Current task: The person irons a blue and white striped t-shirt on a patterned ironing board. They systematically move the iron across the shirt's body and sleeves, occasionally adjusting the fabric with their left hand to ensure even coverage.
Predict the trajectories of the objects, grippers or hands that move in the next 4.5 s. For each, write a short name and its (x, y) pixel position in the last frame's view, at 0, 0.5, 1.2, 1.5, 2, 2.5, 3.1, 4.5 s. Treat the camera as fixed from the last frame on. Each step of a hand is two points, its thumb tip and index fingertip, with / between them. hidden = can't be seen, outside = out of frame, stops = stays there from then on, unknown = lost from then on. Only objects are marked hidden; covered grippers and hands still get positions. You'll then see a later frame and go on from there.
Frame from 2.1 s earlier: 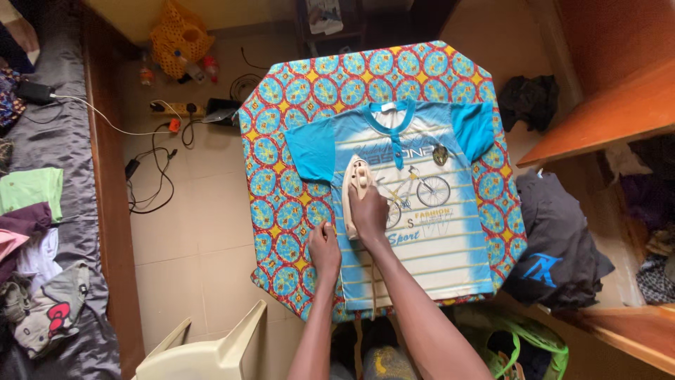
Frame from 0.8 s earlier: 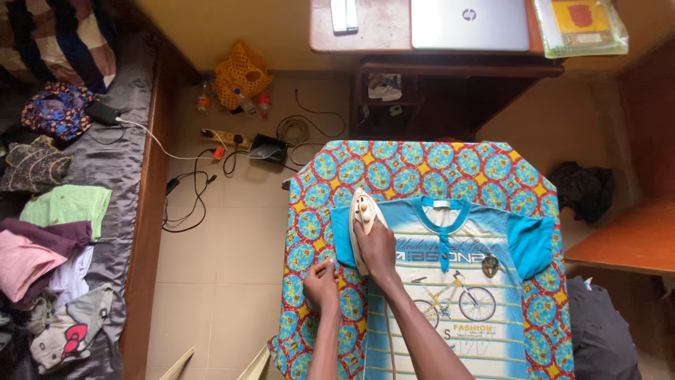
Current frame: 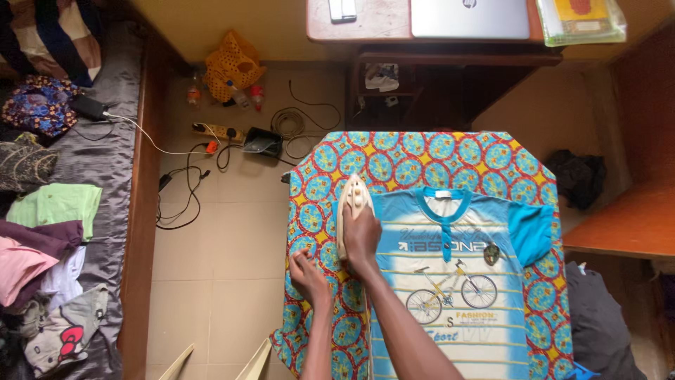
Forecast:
cream electric iron: (355, 214) (404, 250) (419, 242) (430, 302) (465, 340) (472, 326) (526, 279) (532, 237)
left hand: (296, 253)/(309, 251) (367, 243)/(360, 225) (372, 248)/(358, 225) (377, 261)/(364, 235) (394, 353)/(383, 323) (410, 328)/(408, 296) (477, 247)/(480, 225) (491, 203)/(484, 201)
right hand: (346, 204)/(357, 212) (395, 248)/(403, 252) (408, 239)/(417, 249) (422, 298)/(432, 305) (463, 335)/(475, 341) (468, 316)/(479, 323) (523, 272)/(536, 272) (526, 236)/(540, 232)

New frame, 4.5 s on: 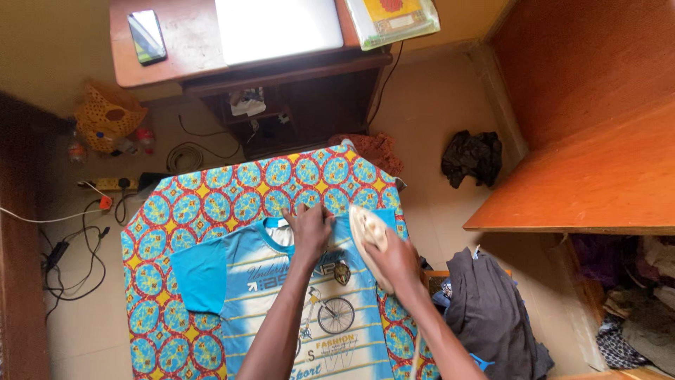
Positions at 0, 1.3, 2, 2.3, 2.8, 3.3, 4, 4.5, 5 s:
cream electric iron: (371, 243) (346, 273) (312, 272) (315, 242) (305, 288) (347, 336) outside outside outside
left hand: (334, 215)/(328, 214) (299, 224)/(291, 218) (281, 217)/(273, 204) (264, 273)/(254, 258) (266, 278)/(260, 252) (296, 324)/(278, 301) (242, 353)/(223, 350) outside outside
right hand: (363, 244)/(381, 235) (340, 272)/(358, 271) (303, 272)/(317, 271) (312, 230)/(326, 237) (298, 280)/(317, 280) (339, 340)/(358, 336) outside outside (234, 365)/(251, 371)

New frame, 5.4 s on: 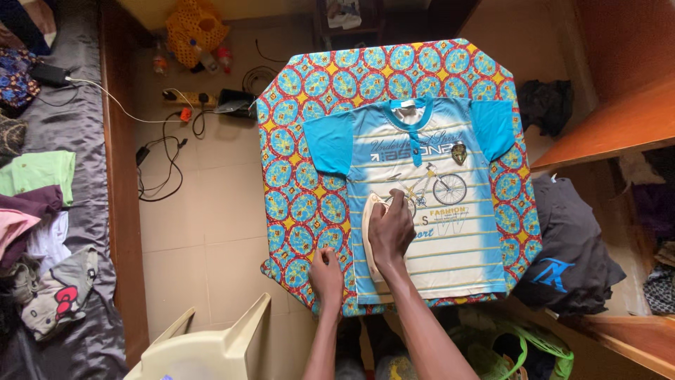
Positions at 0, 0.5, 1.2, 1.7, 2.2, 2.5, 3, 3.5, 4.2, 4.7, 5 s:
cream electric iron: (378, 232) (376, 232) (368, 256) (377, 166) (389, 169) (384, 146) (347, 134) (333, 159) (377, 168) (385, 167) (419, 226)
left hand: (329, 250)/(333, 255) (334, 224)/(334, 228) (334, 231)/(332, 230) (354, 203)/(347, 211) (341, 184)/(341, 198) (324, 177)/(323, 184) (324, 178)/(320, 179) (284, 182)/(292, 180) (346, 158)/(344, 149) (358, 166)/(345, 144) (364, 162)/(346, 141)
right hand: (383, 206)/(392, 196) (371, 232)/(394, 224) (360, 259)/(385, 249) (370, 158)/(390, 156) (382, 165)/(399, 162) (374, 140)/(392, 139) (337, 125)/(356, 120) (325, 149)/(346, 149) (369, 163)/(387, 159) (380, 164)/(400, 156) (413, 227)/(433, 224)

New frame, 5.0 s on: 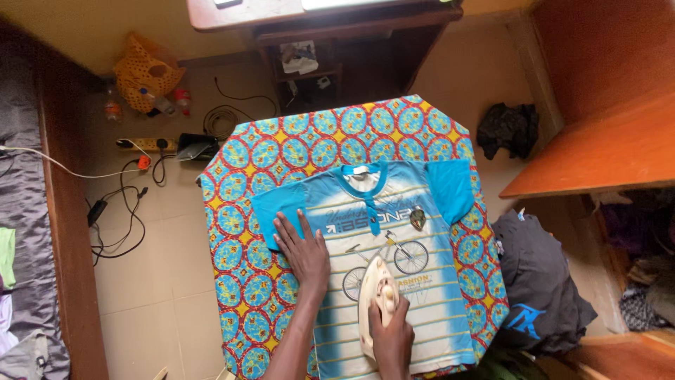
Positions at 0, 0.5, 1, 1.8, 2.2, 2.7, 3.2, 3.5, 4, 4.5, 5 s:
cream electric iron: (379, 301) (428, 284) (418, 350) (331, 311) (354, 376) (410, 324) (446, 252) (450, 202) (448, 202) (447, 201) (459, 186)
left hand: (319, 231)/(297, 211) (361, 271)/(348, 246) (343, 295)/(325, 272) (324, 362)/(317, 356) (319, 370)/(311, 364) (319, 366)/(297, 355) (398, 250)/(394, 231) (419, 191)/(406, 172) (400, 181)/(390, 174) stops
right hand: (372, 304)/(394, 296) (423, 280)/(445, 275) (414, 348)/(433, 335) (320, 303)/(342, 291) (345, 377)/(368, 361) (405, 315)/(426, 309) (440, 252)/(456, 244) (443, 196)/(456, 187) (441, 199)/(456, 185) (445, 202)/(457, 186) (451, 181)/(469, 170)

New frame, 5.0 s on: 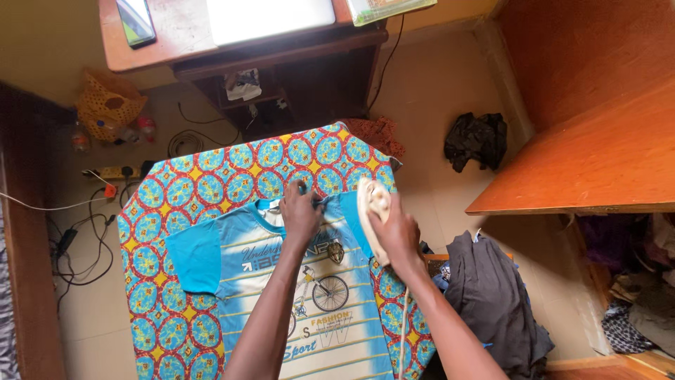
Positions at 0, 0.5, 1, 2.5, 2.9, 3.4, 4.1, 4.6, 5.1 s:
cream electric iron: (377, 216) (332, 257) (305, 235) (326, 351) (328, 375) (292, 363) (243, 364) (239, 355) outside
left hand: (322, 206)/(318, 200) (303, 184)/(300, 180) (281, 204)/(273, 197) (265, 334)/(248, 310) (254, 351)/(225, 335) outside outside (197, 373)/(200, 361) outside/(210, 368)
right hand: (368, 212)/(388, 199) (325, 254)/(345, 231) (298, 226)/(320, 221) (316, 348)/(341, 327) (318, 373)/(344, 352) (279, 365)/(301, 340) (234, 365)/(262, 338) (228, 355)/(256, 333) (269, 379)/(297, 367)

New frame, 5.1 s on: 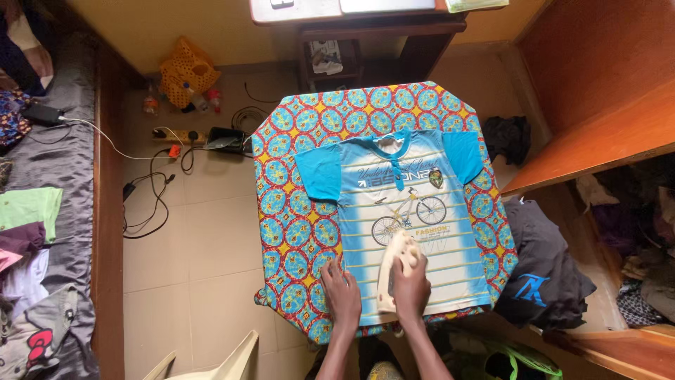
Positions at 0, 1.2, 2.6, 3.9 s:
cream electric iron: (400, 268) (385, 173) (363, 168) (440, 251)
left hand: (346, 271)/(335, 256) (375, 140)/(357, 130) (324, 181)/(317, 186) (350, 251)/(341, 254)
right hand: (395, 258)/(414, 253) (380, 167)/(397, 159) (355, 162)/(369, 149) (439, 247)/(455, 235)

